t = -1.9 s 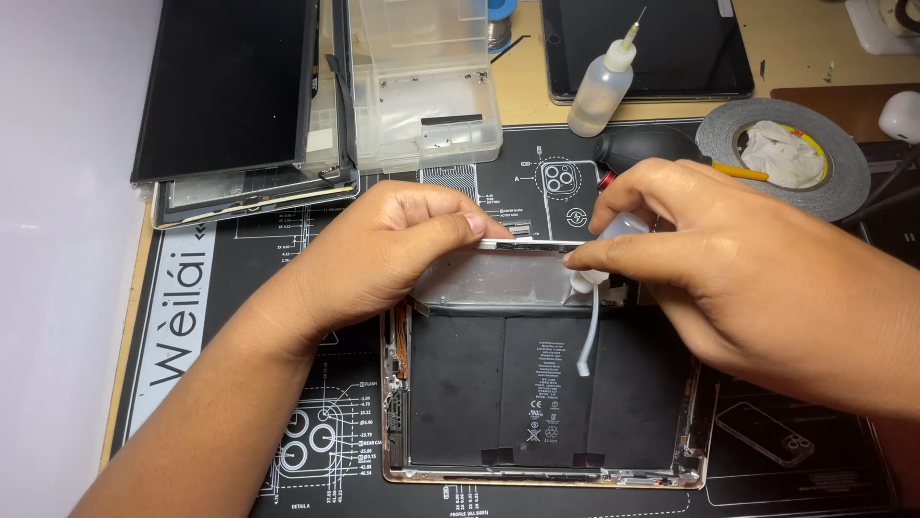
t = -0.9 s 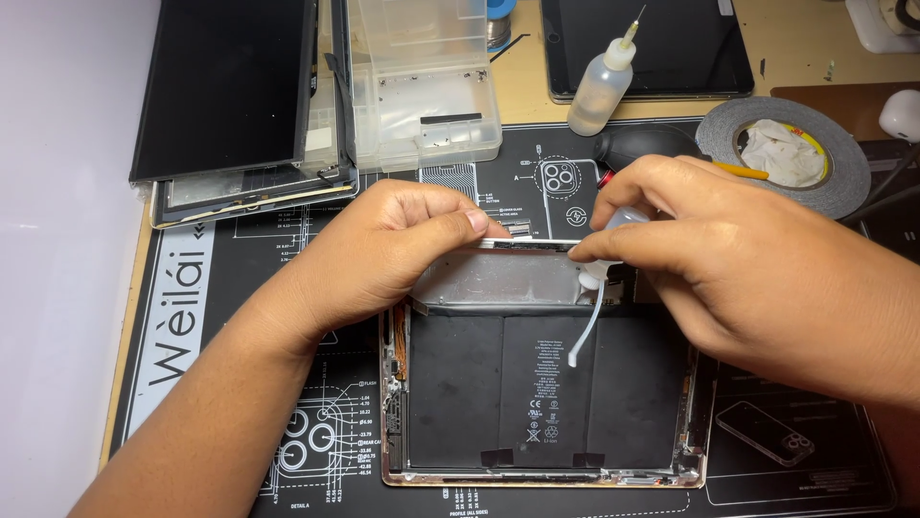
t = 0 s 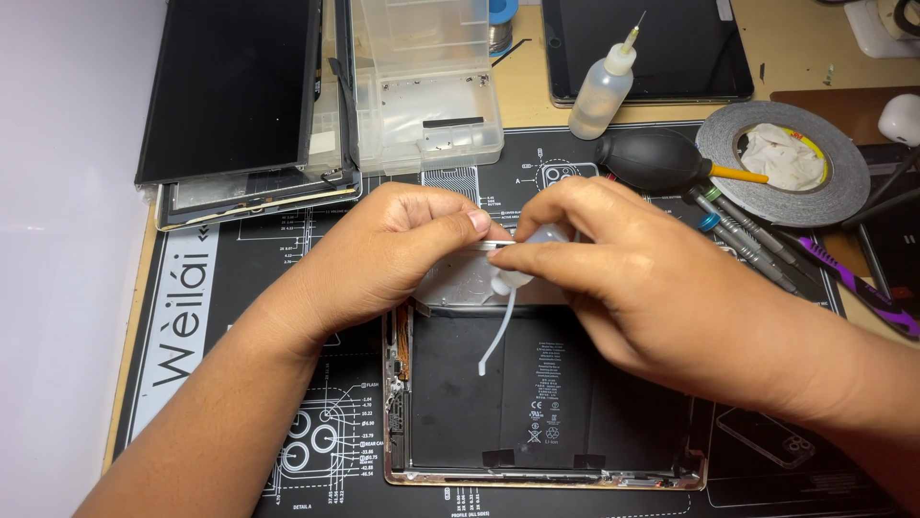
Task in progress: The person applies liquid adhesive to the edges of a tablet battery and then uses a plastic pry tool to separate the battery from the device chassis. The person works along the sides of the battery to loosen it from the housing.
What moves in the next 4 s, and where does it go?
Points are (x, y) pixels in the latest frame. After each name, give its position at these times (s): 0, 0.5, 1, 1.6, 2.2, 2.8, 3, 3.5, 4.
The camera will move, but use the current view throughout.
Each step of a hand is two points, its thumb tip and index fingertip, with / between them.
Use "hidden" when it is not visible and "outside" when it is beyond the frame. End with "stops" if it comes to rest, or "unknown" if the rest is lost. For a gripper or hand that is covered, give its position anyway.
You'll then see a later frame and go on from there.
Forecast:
small needle-tip bottle with tethered cap: (530, 255) (498, 260) (497, 256) (493, 256) (495, 254) (480, 254) stops
left hand: (488, 218)/(497, 259) (484, 213)/(476, 263) (478, 209)/(441, 258) (478, 210)/(457, 268) (472, 193)/(470, 268) (462, 173)/(464, 260) (464, 177)/(462, 263) (464, 171)/(456, 270) (462, 169)/(464, 266)
right hand: (560, 271)/(494, 255) (536, 273)/(464, 260) (519, 269)/(458, 260) (515, 269)/(455, 264) (513, 270)/(460, 265) (515, 264)/(448, 260) (506, 270)/(447, 264) (496, 272)/(443, 266) (495, 272)/(445, 267)

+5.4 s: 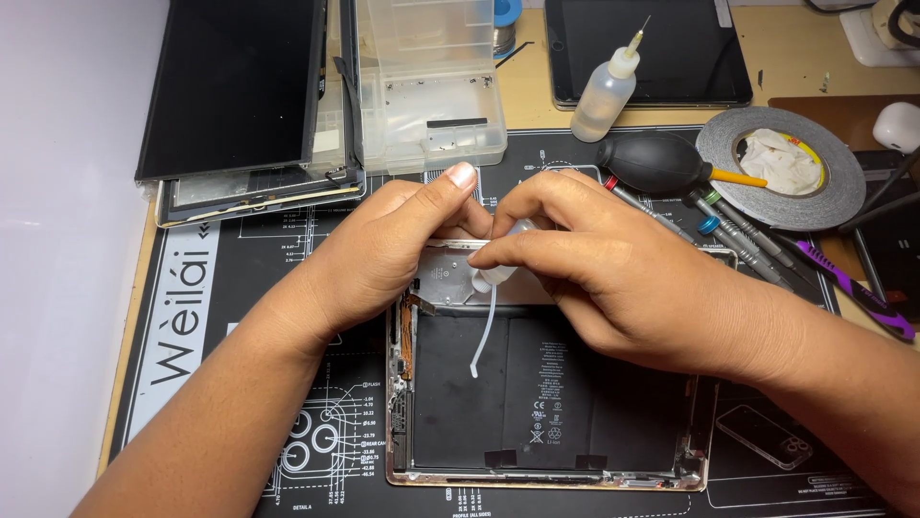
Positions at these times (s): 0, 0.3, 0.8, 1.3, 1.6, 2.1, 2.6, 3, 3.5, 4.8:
open tablet chassis with battery: (551, 370) (550, 370) (551, 370) (552, 371) (551, 370) (550, 370) (551, 370) (538, 378) stops
small needle-tip bottle with tethered cap: (507, 250) (511, 251) (539, 246) (559, 246) (569, 245) (589, 245) (602, 199) (617, 104) (605, 106) (526, 138)
left hand: (472, 166)/(493, 270) (475, 168)/(493, 270) (475, 171)/(511, 256) (475, 171)/(515, 255) (475, 171)/(514, 256) (477, 173)/(513, 254) (493, 199)/(506, 256) (496, 250)/(424, 284) (487, 255)/(428, 288) (491, 257)/(477, 290)
right hand: (547, 262)/(477, 265) (545, 262)/(485, 266) (581, 254)/(504, 264) (601, 256)/(525, 261) (609, 255)/(535, 261) (629, 254)/(551, 261) (626, 183)/(558, 176) (635, 115)/(597, 107) (575, 141)/(599, 102) (593, 184)/(608, 190)

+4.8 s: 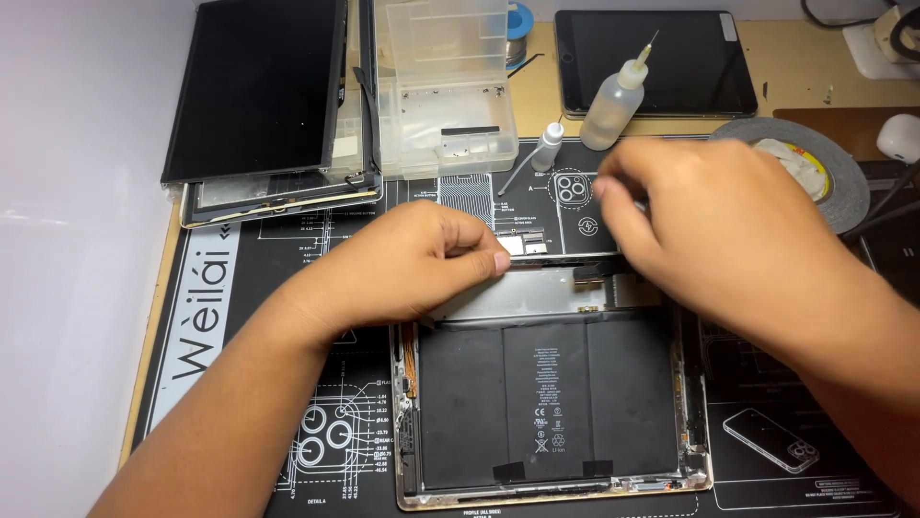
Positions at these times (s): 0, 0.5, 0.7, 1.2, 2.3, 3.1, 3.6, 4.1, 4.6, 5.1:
open tablet chassis with battery: (546, 377) (564, 369) (558, 357) (517, 304) (529, 370) (475, 323) (483, 345) (499, 377) (488, 387) (502, 382)
left hand: (505, 260)/(491, 291) (510, 218)/(528, 236) (483, 178)/(513, 194) (408, 157)/(454, 203) (368, 108)/(451, 176) (421, 159)/(469, 187) (465, 194)/(493, 220) (497, 234)/(490, 287) (485, 268)/(500, 281) (457, 270)/(492, 288)
right hand: (605, 190)/(619, 196) (584, 246)/(639, 281) (599, 232)/(651, 274) (619, 193)/(649, 263) (634, 223)/(570, 243) (751, 196)/(570, 246) (650, 213)/(614, 307) (619, 293)/(571, 308) (612, 308)/(596, 339) (625, 308)/(592, 330)

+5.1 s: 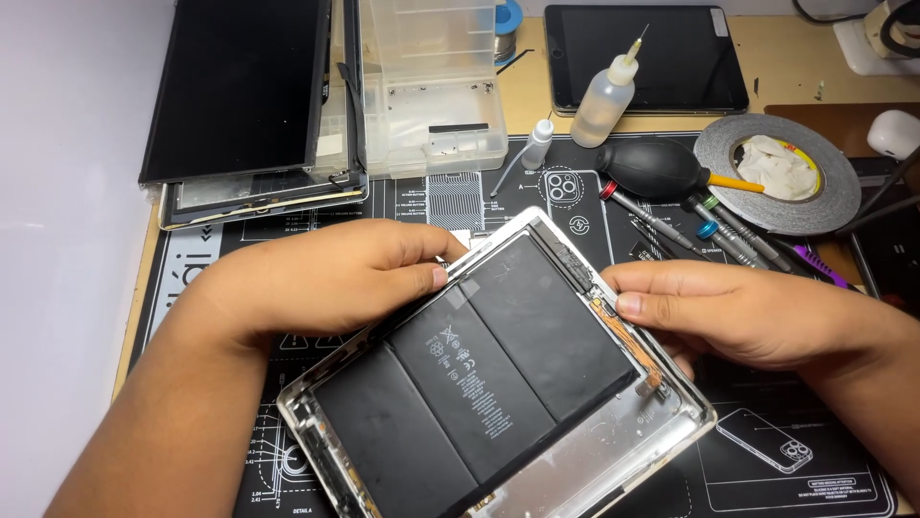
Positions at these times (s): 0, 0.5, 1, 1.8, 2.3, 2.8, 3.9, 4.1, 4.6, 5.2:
open tablet chassis with battery: (492, 386) (497, 384) (504, 394) (510, 401) (504, 403) (494, 399) (466, 357) stops
thin black pry tool: hidden hidden hidden hidden hidden hidden (668, 255) (662, 258) (661, 245) outside
left hand: (443, 273)/(480, 290) (478, 264)/(533, 254) (477, 278)/(520, 255) (476, 280)/(490, 273) (473, 284)/(478, 282) (466, 276)/(475, 284) (448, 258)/(455, 259) (437, 253)/(456, 257) (431, 249)/(443, 249) (520, 367)/(521, 276)
right hand: (616, 308)/(583, 331) (638, 340)/(588, 340) (620, 335)/(648, 399) (631, 349)/(668, 379) (642, 281)/(693, 307) (655, 276)/(688, 287) (685, 271)/(694, 275) (685, 272)/(696, 278) (671, 260)/(677, 238) (616, 469)/(634, 449)

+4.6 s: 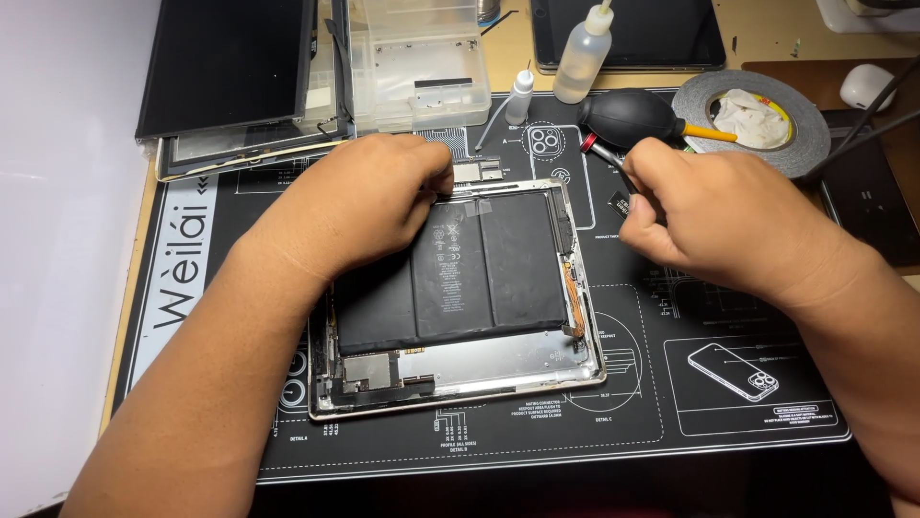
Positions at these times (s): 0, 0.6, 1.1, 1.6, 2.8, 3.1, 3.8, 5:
thin black pry tool: (638, 190) (616, 421) (521, 407) (513, 396) (502, 389) (499, 388) (490, 387) (487, 405)
left hand: (419, 194)/(431, 194) (502, 299)/(504, 215) (484, 362)/(532, 214) (478, 352)/(531, 214) (466, 354)/(525, 218) (466, 360)/(526, 218) (465, 349)/(524, 215) (463, 291)/(495, 236)
right hand: (647, 203)/(653, 182) (583, 369)/(602, 354) (544, 486)/(536, 465) (526, 475)/(514, 446) (530, 477)/(499, 441) (526, 466)/(502, 441) (516, 461)/(488, 438) (512, 445)/(485, 425)

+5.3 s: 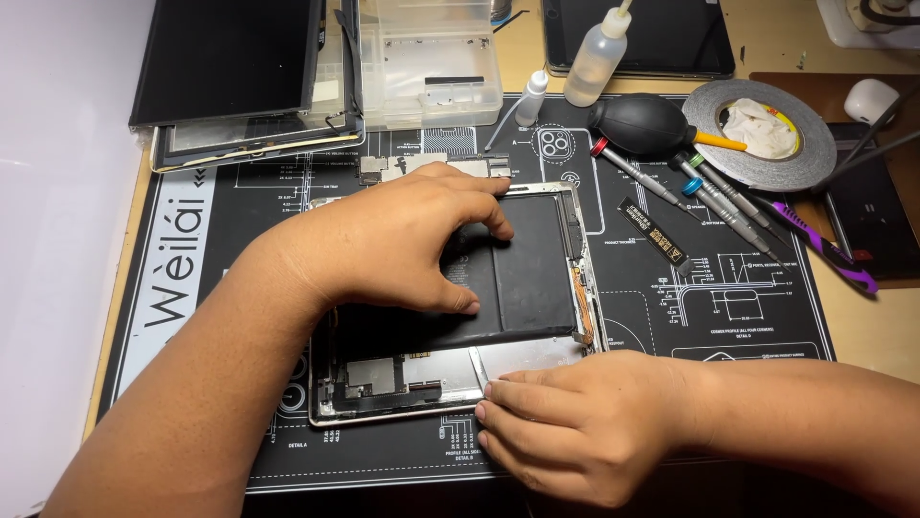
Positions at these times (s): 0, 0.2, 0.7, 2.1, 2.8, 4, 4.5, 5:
thin black pry tool: (493, 406) (491, 404) (499, 410) (626, 255) (633, 259) (627, 317) stops
left hand: (465, 313)/(508, 238) (473, 298)/(506, 233) (463, 230)/(495, 211) (538, 350)/(555, 192) stops
right hand: (522, 471)/(488, 440) (519, 466)/(489, 438) (520, 451)/(499, 428) (610, 244)/(611, 255) (612, 278)/(614, 291) (651, 320)/(637, 335) (648, 315)/(661, 310) (644, 311)/(659, 310)

